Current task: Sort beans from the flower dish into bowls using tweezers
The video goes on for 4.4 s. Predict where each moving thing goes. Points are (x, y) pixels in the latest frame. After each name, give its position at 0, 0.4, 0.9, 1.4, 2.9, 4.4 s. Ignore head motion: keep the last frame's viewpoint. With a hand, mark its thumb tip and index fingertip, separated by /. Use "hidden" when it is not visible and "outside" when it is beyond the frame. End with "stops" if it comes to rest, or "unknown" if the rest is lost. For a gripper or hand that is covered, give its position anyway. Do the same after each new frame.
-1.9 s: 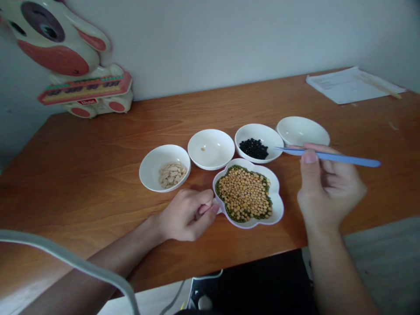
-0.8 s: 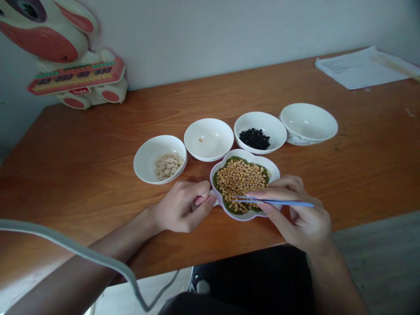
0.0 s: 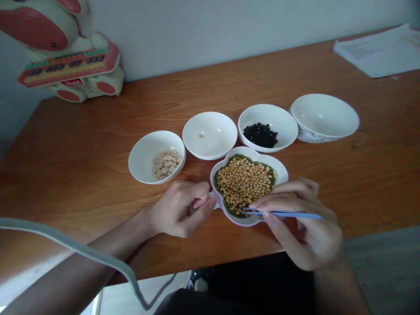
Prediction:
blue tweezers: (281, 214) (275, 206) (288, 186) (280, 185) (379, 202) (225, 113)
white bowl of black beans: (267, 128) (267, 128) (267, 128) (267, 128) (267, 128) (216, 91)
right hand: (266, 211)/(260, 207) (262, 199)/(253, 192) (277, 189)/(270, 175) (278, 189)/(267, 172) outside/(340, 185) (223, 109)/(215, 117)

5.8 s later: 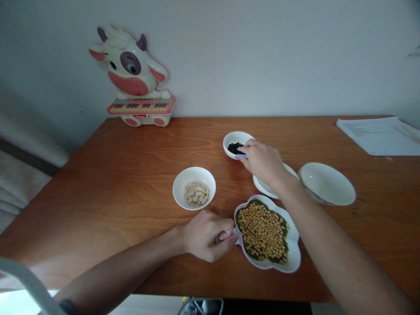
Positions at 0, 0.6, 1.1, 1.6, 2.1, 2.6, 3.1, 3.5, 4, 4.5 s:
blue tweezers: (241, 157) (244, 186) (247, 206) (401, 258) (341, 249) (309, 233) (323, 233) (306, 233) (302, 230) (299, 229)
white bowl of black beans: (238, 144) (232, 163) (234, 178) (234, 181) stops
right hand: (243, 156)/(241, 155) (245, 181)/(236, 184) (250, 196)/(239, 198) (370, 218)/(338, 183) (388, 247)/(326, 241) (291, 229)/(301, 220) (301, 227)/(301, 220) (290, 228)/(288, 219) (287, 227)/(286, 219) (285, 226)/(284, 218)

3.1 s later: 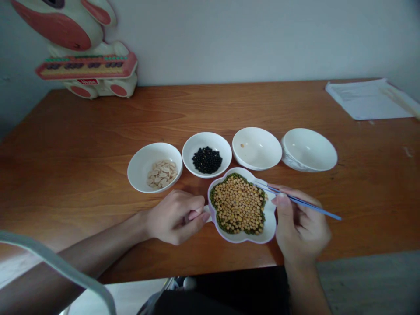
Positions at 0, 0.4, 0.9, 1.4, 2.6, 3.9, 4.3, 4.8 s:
blue tweezers: (299, 200) (281, 202) (278, 200) (275, 199) (275, 198) (283, 199) (279, 198) (279, 198)
right hand: (277, 197)/(277, 190) (266, 199)/(264, 190) (263, 198)/(262, 190) (261, 198)/(260, 189) (262, 197)/(259, 189) (268, 196)/(265, 192) (265, 194)/(262, 191) (265, 195)/(262, 191)

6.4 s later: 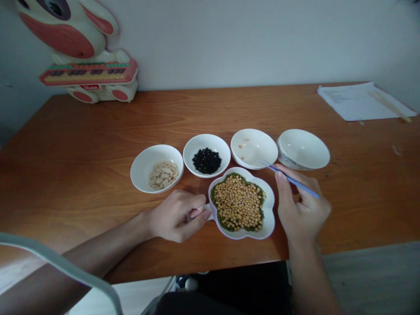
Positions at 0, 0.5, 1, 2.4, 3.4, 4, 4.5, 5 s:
blue tweezers: (293, 181) (290, 155) (298, 163) (277, 198) (272, 200) (274, 200) (270, 197) (302, 185)
white bowl with a few soybeans: (254, 149) (256, 151) (260, 155) stops
right hand: (277, 176)/(276, 166) (281, 156)/(276, 161) (288, 162)/(280, 165) (266, 197)/(262, 189) (261, 198)/(257, 191) (262, 199)/(258, 192) (260, 198)/(257, 189) (286, 182)/(285, 170)

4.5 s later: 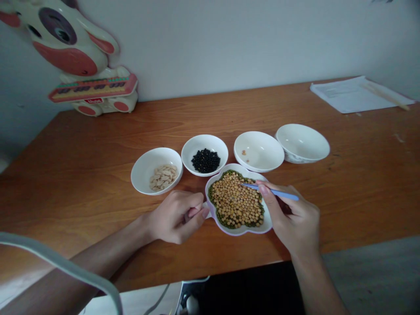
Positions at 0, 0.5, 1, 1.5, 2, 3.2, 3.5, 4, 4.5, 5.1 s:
blue tweezers: (270, 192) (301, 175) (266, 181) (252, 175) (293, 169) (262, 179) (283, 173) (257, 183) (254, 182) (251, 180)
right hand: (261, 193)/(257, 185) (284, 174)/(282, 162) (257, 182)/(255, 176) (246, 176)/(243, 174) (278, 170)/(281, 160) (255, 180)/(251, 173) (271, 174)/(272, 164) (248, 182)/(243, 175) (246, 182)/(242, 177) (245, 181)/(241, 177)

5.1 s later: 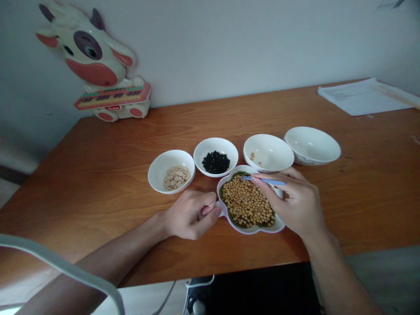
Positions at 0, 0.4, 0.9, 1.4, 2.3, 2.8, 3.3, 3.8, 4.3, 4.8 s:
blue tweezers: (263, 180) (293, 176) (265, 182) (262, 180) (263, 180) (261, 180) (264, 180) (287, 179) (278, 183) (266, 183)
right hand: (257, 182)/(252, 178) (281, 176)/(279, 165) (257, 183)/(253, 177) (255, 181)/(251, 177) (256, 181)/(253, 177) (255, 180)/(251, 176) (257, 181)/(253, 177) (276, 178)/(271, 169) (265, 182)/(261, 176) (258, 184)/(255, 179)

